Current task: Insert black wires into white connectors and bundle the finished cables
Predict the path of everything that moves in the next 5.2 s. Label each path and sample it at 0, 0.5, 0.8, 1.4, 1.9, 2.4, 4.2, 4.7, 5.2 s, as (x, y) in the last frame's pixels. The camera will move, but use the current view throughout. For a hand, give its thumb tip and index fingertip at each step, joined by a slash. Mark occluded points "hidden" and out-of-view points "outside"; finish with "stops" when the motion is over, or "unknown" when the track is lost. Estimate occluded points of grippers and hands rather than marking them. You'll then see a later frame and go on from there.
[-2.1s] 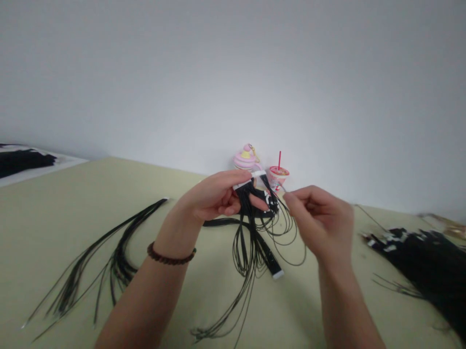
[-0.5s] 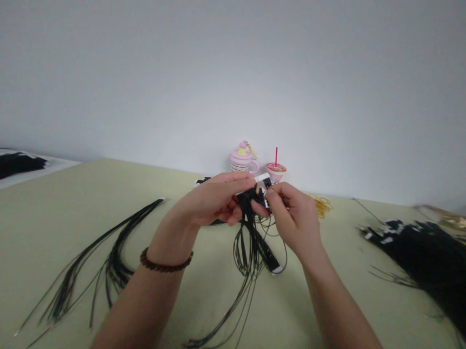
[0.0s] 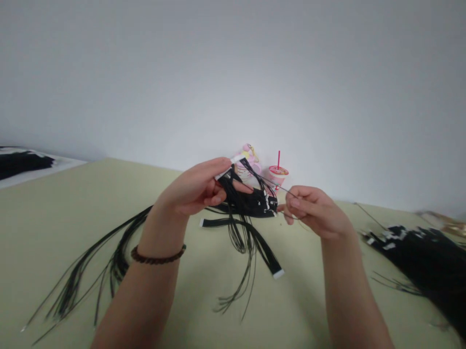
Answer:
black wire harness with white connectors: (237, 199) (239, 198) (245, 201) (252, 206) (250, 205) (252, 207) (253, 214) (241, 209) (246, 211)
left hand: (235, 164)/(237, 174) (230, 159)/(235, 169) (241, 164)/(243, 172) (251, 167)/(250, 178) (249, 168)/(245, 180) (251, 170)/(249, 180) (262, 186)/(257, 194) (243, 171)/(246, 185) (253, 176)/(255, 189)
right hand: (288, 200)/(291, 208) (263, 211)/(269, 206) (289, 185)/(293, 194) (257, 202)/(252, 209) (263, 202)/(261, 211) (260, 205)/(256, 205) (262, 210)/(263, 199) unknown

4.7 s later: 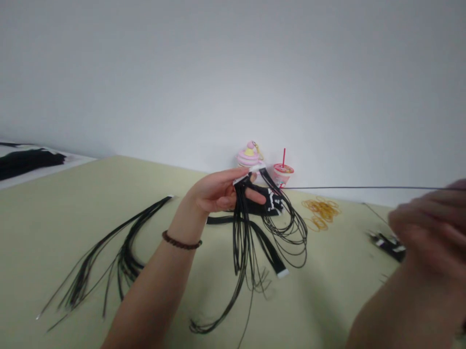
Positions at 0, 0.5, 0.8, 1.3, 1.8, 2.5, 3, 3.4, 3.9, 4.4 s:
black wire harness with white connectors: (248, 207) (253, 209) (257, 211) (256, 210) (256, 210) (257, 212) (260, 214) (251, 202) (243, 202) (241, 192)
left hand: (249, 168)/(252, 182) (260, 174)/(262, 187) (262, 178)/(265, 188) (262, 179)/(270, 187) (263, 178)/(272, 189) (263, 181)/(267, 192) (265, 181)/(267, 190) (243, 165)/(252, 174) (241, 165)/(244, 178) (229, 158)/(235, 167)

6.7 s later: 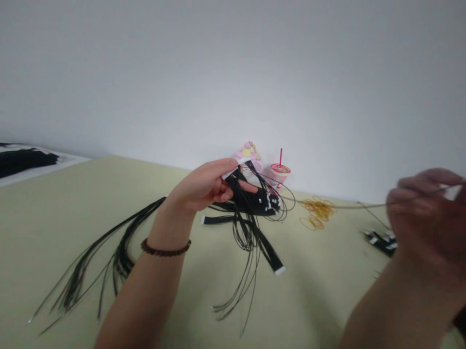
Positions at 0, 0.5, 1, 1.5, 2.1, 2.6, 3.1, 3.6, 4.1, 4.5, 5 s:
black wire harness with white connectors: (242, 199) (251, 206) (254, 211) (253, 211) (254, 211) (254, 211) (254, 211) (255, 210) (238, 200) (242, 196) (239, 188)
left hand: (243, 164)/(242, 174) (258, 175)/(257, 186) (264, 181)/(261, 191) (262, 180)/(258, 190) (261, 178)/(260, 187) (261, 180)/(255, 190) (263, 180)/(256, 190) (261, 177)/(256, 188) (240, 165)/(237, 176) (240, 156)/(242, 168) (230, 152)/(229, 161)
right hand: outside/(442, 172) (270, 192)/(271, 200) (268, 197)/(272, 204) (271, 190)/(276, 205) (270, 192)/(272, 203) (269, 193)/(270, 203) (270, 188)/(268, 195) (264, 192)/(269, 191) (313, 179)/(308, 170) (302, 179)/(304, 170) (313, 168)/(303, 177)

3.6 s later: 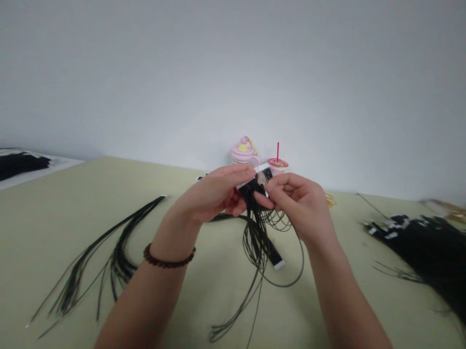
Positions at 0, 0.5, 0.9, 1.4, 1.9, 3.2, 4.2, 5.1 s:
black wire harness with white connectors: (253, 207) (236, 198) (240, 194) (237, 185) (229, 184) (217, 166) (233, 187) (263, 209)
left hand: (259, 173)/(255, 185) (236, 161)/(233, 173) (236, 152)/(239, 165) (226, 148)/(225, 157) (211, 148)/(222, 156) (195, 139)/(201, 146) (224, 148)/(216, 162) (266, 173)/(269, 187)
right hand: (263, 188)/(268, 188) (313, 173)/(308, 163) (301, 174)/(303, 164) (312, 161)/(302, 171) (393, 160)/(394, 150) (252, 192)/(242, 196) (365, 158)/(362, 159) (282, 184)/(278, 186)

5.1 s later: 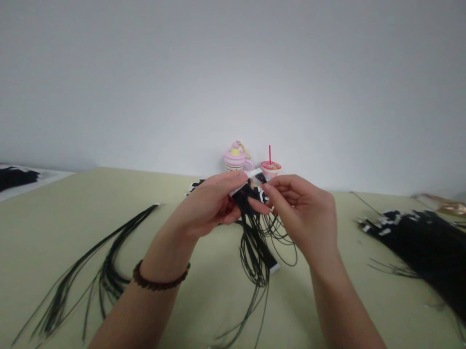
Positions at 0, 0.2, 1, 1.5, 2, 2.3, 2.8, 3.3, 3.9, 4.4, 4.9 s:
black wire harness with white connectors: (250, 213) (250, 216) (253, 213) (252, 214) (251, 213) (251, 215) (251, 217) (246, 218) (229, 200) (217, 191) (228, 194)
left hand: (251, 178)/(255, 191) (255, 179)/(254, 191) (258, 183)/(253, 194) (255, 181)/(251, 192) (251, 180)/(254, 190) (253, 182)/(254, 195) (258, 185)/(257, 199) (256, 189)/(255, 202) (223, 162)/(224, 174) (202, 153)/(203, 162) (219, 156)/(218, 169)
right hand: (267, 188)/(264, 189) (270, 186)/(264, 188) (268, 184)/(264, 188) (262, 188)/(261, 188) (267, 189)/(265, 188) (263, 191)/(268, 188) (261, 192)/(271, 188) (260, 189)/(268, 190) (258, 196)/(262, 191) (263, 187)/(267, 185) (271, 183)/(290, 162)

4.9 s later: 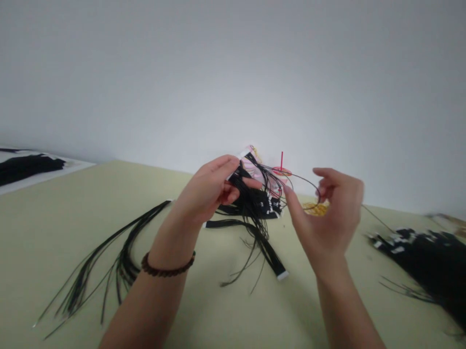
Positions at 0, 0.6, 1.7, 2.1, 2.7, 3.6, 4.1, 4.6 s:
black wire harness with white connectors: (248, 197) (257, 203) (260, 205) (261, 206) (262, 208) (260, 208) (251, 208) (253, 209)
left hand: (243, 160)/(241, 171) (257, 168)/(257, 181) (262, 171)/(257, 184) (266, 173)/(262, 186) (266, 175)/(263, 187) (264, 175)/(258, 186) (256, 171)/(253, 188) (256, 172)/(252, 186)
right hand: (290, 189)/(312, 171) (264, 203)/(259, 206) (272, 207)/(271, 207) (274, 214)/(269, 210) (273, 220)/(278, 213) (276, 207)/(273, 211) unknown

